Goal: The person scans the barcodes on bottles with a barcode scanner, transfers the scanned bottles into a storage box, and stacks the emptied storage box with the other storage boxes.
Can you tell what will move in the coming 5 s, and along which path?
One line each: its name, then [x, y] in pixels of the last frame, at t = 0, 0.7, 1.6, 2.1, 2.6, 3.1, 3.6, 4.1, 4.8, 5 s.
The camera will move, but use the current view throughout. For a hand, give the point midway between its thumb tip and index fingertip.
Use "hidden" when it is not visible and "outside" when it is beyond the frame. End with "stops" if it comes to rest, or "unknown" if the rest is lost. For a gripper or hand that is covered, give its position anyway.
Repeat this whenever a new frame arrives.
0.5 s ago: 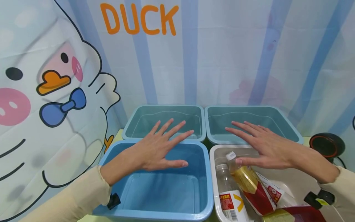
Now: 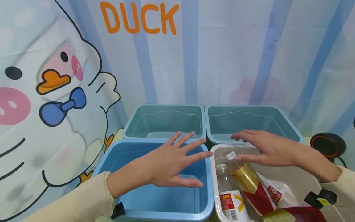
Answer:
tea bottle with gold and red label: [252, 185] [252, 185] [253, 185] [259, 174] [274, 147] [293, 120] [304, 109] [318, 114] [332, 125] [333, 130]
left hand: [205, 163] [223, 207] [220, 216] stops
right hand: [228, 145] [234, 164] [232, 168] [236, 156] [252, 132] [273, 107] [288, 91] [304, 93] [323, 104] [323, 108]

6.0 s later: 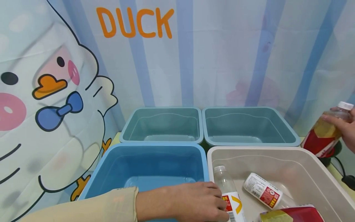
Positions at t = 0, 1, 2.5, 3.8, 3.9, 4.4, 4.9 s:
tea bottle with gold and red label: [326, 132] [305, 114] [244, 129] [229, 139] stops
right hand: [313, 111] [281, 101] [218, 127] [229, 151] [231, 156] [242, 186] [248, 203]

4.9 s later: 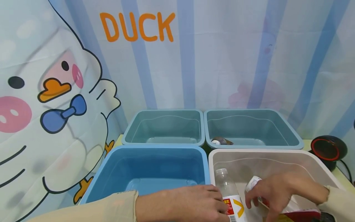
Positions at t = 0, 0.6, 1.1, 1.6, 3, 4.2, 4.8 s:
tea bottle with gold and red label: [292, 218] [292, 218] [290, 216] [289, 214] [278, 159] [316, 136] [335, 126]
right hand: [250, 207] [255, 213] [259, 217] [258, 212] [252, 143] [291, 117] [312, 103]

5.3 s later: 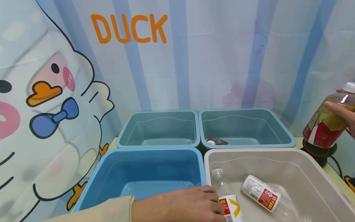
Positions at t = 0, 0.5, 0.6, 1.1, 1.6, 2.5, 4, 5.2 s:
tea bottle with gold and red label: [329, 119] [329, 125] [328, 125] [324, 132] [321, 135] [328, 128] [277, 111] [248, 133]
right hand: [316, 97] [317, 102] [317, 103] [319, 110] [315, 113] [318, 103] [261, 96] [224, 132]

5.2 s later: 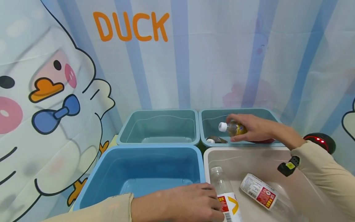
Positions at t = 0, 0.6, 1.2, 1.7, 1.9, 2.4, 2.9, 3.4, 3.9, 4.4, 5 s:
tea bottle with gold and red label: [247, 131] [244, 136] [227, 140] stops
clear bottle with white label and yellow V: [226, 199] [226, 199] [226, 199] [226, 199] [226, 199] [226, 199] [226, 198] [226, 198] [225, 196] [226, 185] [235, 173]
right hand: [224, 130] [225, 131] [221, 133] [216, 159] [220, 172] [223, 178] [216, 178] [215, 177] [214, 174] [216, 163] [220, 152]

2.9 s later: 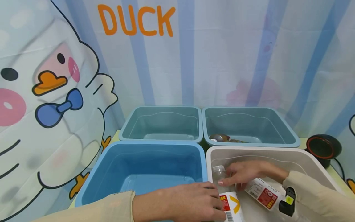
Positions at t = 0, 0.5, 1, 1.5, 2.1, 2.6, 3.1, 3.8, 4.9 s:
clear bottle with white label and yellow V: [228, 197] [228, 197] [227, 195] [229, 185] [239, 173] [250, 161] [259, 152] [284, 144] [325, 133]
right hand: [219, 177] [217, 176] [217, 173] [219, 162] [224, 151] [231, 141] [244, 130] [270, 120] [311, 110]

